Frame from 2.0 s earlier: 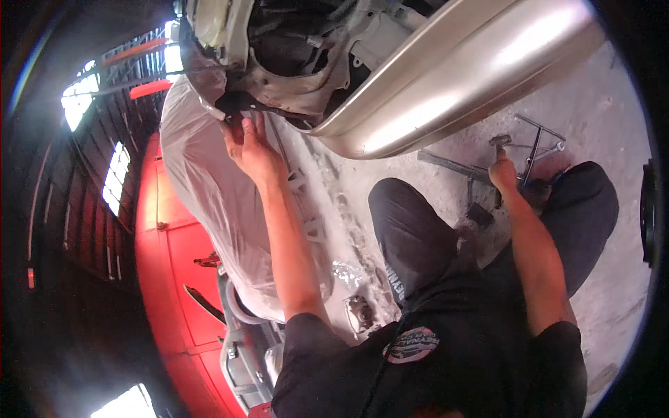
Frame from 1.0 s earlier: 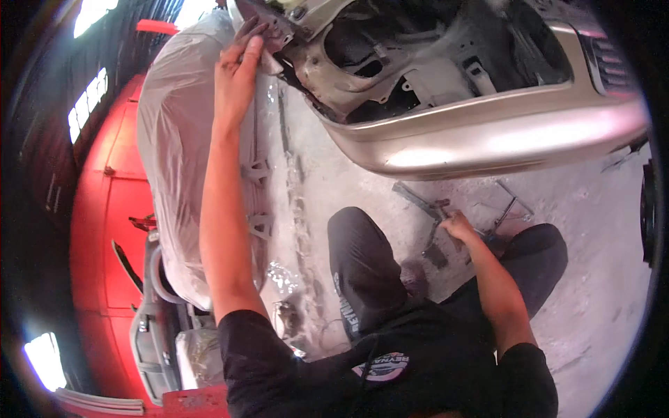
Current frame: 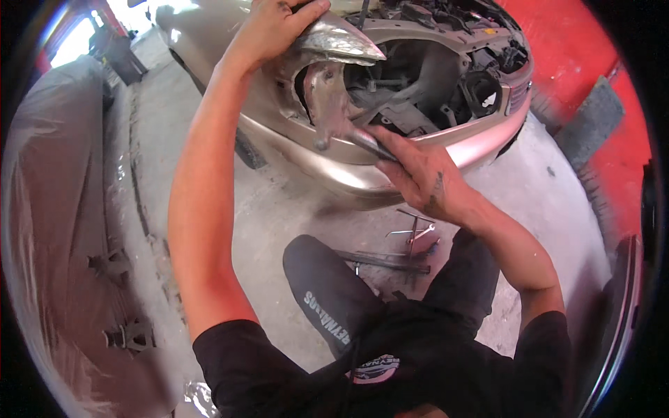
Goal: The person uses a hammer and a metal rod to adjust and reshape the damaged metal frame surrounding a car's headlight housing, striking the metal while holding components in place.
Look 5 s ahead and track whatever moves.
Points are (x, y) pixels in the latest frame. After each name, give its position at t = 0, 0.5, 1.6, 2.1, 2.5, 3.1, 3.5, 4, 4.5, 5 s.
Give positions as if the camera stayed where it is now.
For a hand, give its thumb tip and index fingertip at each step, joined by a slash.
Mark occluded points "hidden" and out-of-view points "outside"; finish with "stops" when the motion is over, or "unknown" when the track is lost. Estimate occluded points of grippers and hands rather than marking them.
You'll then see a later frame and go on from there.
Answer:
ball-peen hammer: (361, 139) (350, 105) (422, 253) (386, 307) (383, 297) (417, 209) (412, 168) (490, 132) (431, 156) (351, 111)
metal dolly block: hidden hidden hidden (366, 283) (368, 274) (403, 222) (389, 190) (372, 96) (352, 77) (354, 75)
left hand: (325, 5)/(316, 7) (330, 2)/(331, 3) unknown
right hand: (387, 168)/(373, 129) (370, 139)/(359, 93) (428, 254)/(421, 249) (372, 298)/(356, 288) (367, 287)/(356, 273) (419, 236)/(410, 198) (430, 184)/(424, 143) (468, 169)/(468, 141) (433, 195)/(438, 156) (406, 141)/(360, 107)

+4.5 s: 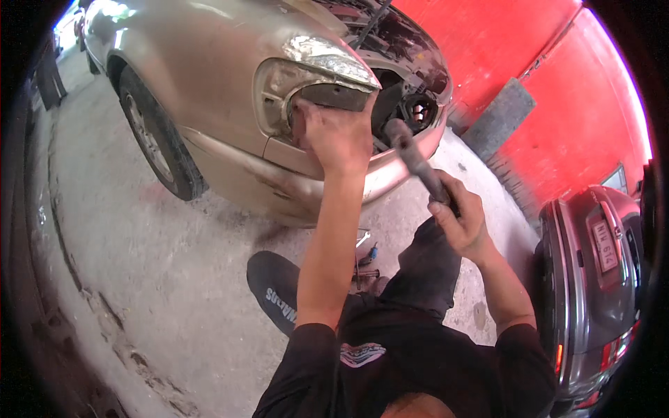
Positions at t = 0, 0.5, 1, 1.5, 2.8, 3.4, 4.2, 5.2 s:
ball-peen hammer: (423, 172) (351, 134) (347, 104) (323, 144) (349, 179) (354, 118) (355, 104) (346, 115)
left hand: (304, 92)/(320, 66) (305, 95)/(315, 70) (308, 95)/(321, 73) (313, 105)/(323, 80) (316, 100)/(321, 74) (319, 100)/(327, 77) (316, 92)/(326, 80) (317, 94)/(334, 84)
right hand: (430, 206)/(430, 172) (402, 162)/(370, 130) (401, 147)/(358, 112) (388, 158)/(341, 127) (411, 171)/(368, 142) (411, 152)/(367, 116) (412, 148)/(370, 113) (400, 153)/(357, 117)

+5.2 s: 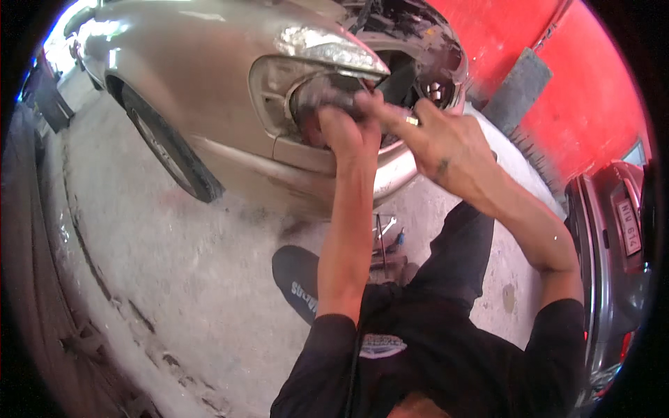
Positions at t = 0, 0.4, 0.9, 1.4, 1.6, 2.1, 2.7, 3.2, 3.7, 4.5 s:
ball-peen hammer: (353, 104) (371, 141) (375, 108) (397, 100) (399, 130) (413, 134) (407, 103) (386, 117) (341, 98) (423, 160)
metal dolly block: (343, 87) (351, 95) (352, 93) (346, 86) (350, 94) (358, 93) (350, 91) (336, 88) (332, 81) (336, 132)
left hand: (321, 83)/(339, 70) (323, 83)/(339, 67) (328, 86)/(341, 72) (324, 82)/(346, 66) (323, 86)/(350, 72) (334, 79)/(356, 69) (330, 75)/(349, 64) (317, 80)/(339, 67) (306, 83)/(324, 68) (340, 127)/(336, 103)
right hand: (417, 141)/(365, 107) (439, 155)/(386, 129) (432, 142)/(387, 109) (451, 146)/(408, 114) (455, 146)/(414, 114) (451, 139)/(424, 111) (448, 131)/(423, 102) (443, 141)/(401, 114) (410, 124)/(356, 93) (442, 189)/(429, 161)

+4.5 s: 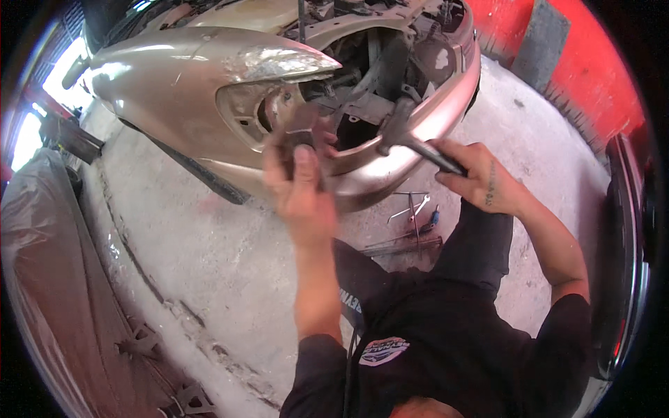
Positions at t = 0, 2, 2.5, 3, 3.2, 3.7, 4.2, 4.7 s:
ball-peen hammer: (420, 147) (361, 139) (365, 161) (343, 125) (365, 187) (339, 136) (342, 143) (380, 109)
metal dolly block: (301, 144) (322, 54) (315, 53) (308, 51) (308, 48) (294, 45) (295, 44) (283, 49)
left hand: (299, 141)/(299, 114) (325, 58)/(340, 30) (320, 52)/(333, 24) (313, 57)/(320, 28) (317, 54)/(324, 25) (301, 46)/(309, 19) (297, 50)/(304, 20) (275, 69)/(276, 37)
right hand: (444, 178)/(428, 147) (413, 150)/(364, 127) (409, 161)/(368, 147) (390, 140)/(344, 118) (398, 172)/(357, 158) (385, 154)/(339, 139) (385, 142)/(343, 117) (421, 130)/(389, 98)

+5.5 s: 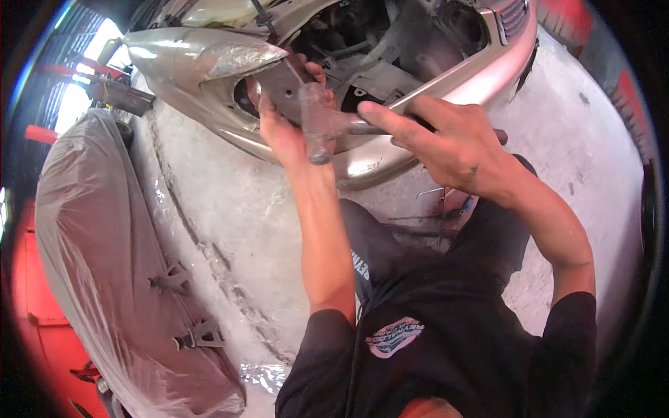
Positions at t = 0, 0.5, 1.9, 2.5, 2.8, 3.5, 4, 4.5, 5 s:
ball-peen hammer: (355, 124) (336, 81) (305, 76) (296, 108) (305, 83) (344, 141) (297, 87) (312, 174) (312, 73)
metal dolly block: (286, 89) (300, 78) (292, 82) (295, 73) (309, 84) (305, 75) (307, 82) (297, 77) (300, 78)
left hand: (263, 87)/(275, 59) (277, 83)/(288, 57) (260, 77)/(267, 48) (263, 73)/(269, 46) (273, 71)/(274, 46) stops
right hand: (416, 138)/(364, 111) (393, 95)/(339, 63) (369, 89)/(290, 89) (360, 132)/(284, 123) (367, 105)/(294, 83) (382, 128)/(344, 91) (356, 109)/(282, 82) (354, 171)/(301, 175) (377, 104)/(301, 91)

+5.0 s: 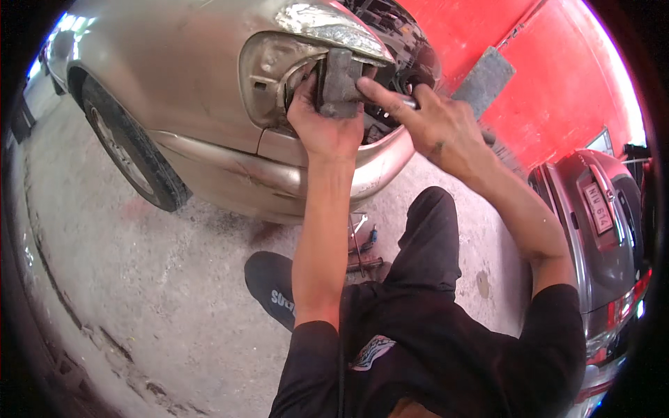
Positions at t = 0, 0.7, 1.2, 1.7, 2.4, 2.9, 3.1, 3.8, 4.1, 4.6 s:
ball-peen hammer: (368, 91) (377, 127) (378, 180) (373, 77) (381, 100) (348, 57) (368, 23) (337, 44) (328, 37) (331, 29)
left hand: (308, 76)/(321, 53) (307, 74)/(321, 52) (304, 74)/(314, 52) (306, 74)/(318, 54) (304, 77)/(316, 53) (308, 73)/(319, 50) (303, 75)/(310, 49) (303, 80)/(311, 59) stops
right hand: (414, 130)/(362, 102) (418, 153)/(389, 119) (415, 160)/(372, 135) (417, 122)/(378, 87) (422, 111)/(368, 78) (404, 82)/(352, 58) (415, 77)/(352, 41) (406, 66)/(331, 43) (405, 54)/(320, 34) (418, 59)/(339, 29)

